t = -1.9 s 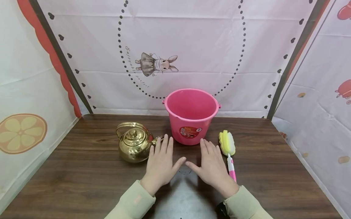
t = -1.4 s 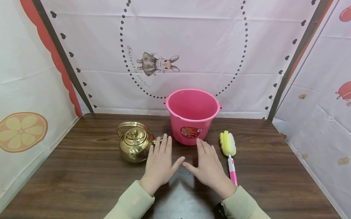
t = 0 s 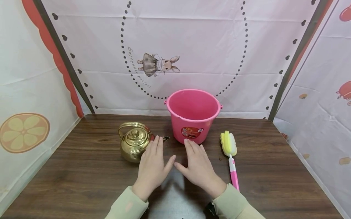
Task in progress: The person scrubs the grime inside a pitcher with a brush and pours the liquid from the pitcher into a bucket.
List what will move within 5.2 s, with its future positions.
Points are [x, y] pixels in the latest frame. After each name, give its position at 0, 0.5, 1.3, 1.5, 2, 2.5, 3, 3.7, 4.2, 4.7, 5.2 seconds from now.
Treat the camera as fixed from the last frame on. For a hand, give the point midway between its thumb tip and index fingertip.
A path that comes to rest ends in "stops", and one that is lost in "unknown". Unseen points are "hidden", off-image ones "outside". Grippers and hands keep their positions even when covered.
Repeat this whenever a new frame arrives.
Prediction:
left hand: [161, 146] [158, 147] [151, 145] [149, 144] [146, 143] [144, 143] [140, 142] [136, 139] [131, 138] unknown

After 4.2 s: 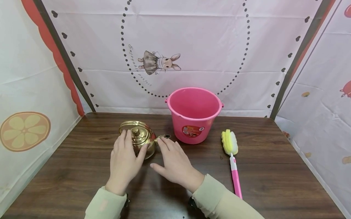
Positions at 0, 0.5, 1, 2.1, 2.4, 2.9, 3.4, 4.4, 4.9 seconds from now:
right hand: [148, 150] [148, 149] [146, 150] [140, 151] [138, 152] [136, 148] [134, 147] [131, 144] [131, 141]

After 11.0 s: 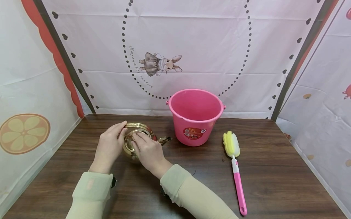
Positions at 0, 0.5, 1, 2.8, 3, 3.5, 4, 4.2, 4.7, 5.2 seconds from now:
gold teapot lid: [135, 141] [135, 142] [136, 144] [138, 150] [138, 150] [139, 151] [140, 152] [141, 152] [144, 154] [146, 154]
right hand: [126, 137] [127, 139] [127, 141] [129, 146] [129, 146] [130, 147] [132, 148] [132, 148] [136, 149] [138, 150]

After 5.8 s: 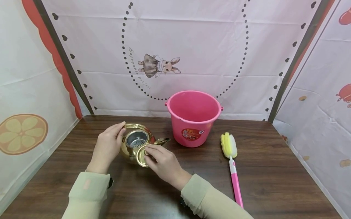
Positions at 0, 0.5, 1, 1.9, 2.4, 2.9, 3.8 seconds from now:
gold teapot lid: [146, 156] [147, 156] [148, 156] [152, 157] [153, 157] [155, 156] [161, 157]
right hand: [139, 151] [140, 152] [141, 152] [145, 152] [146, 153] [148, 152] [154, 151]

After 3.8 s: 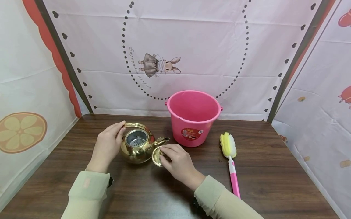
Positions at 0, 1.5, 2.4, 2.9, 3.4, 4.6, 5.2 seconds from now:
gold teapot lid: [161, 156] [168, 157] [172, 156] [175, 156] [178, 156] [184, 157] [188, 158]
right hand: [153, 151] [161, 152] [164, 150] [167, 150] [170, 150] [175, 152] [180, 153]

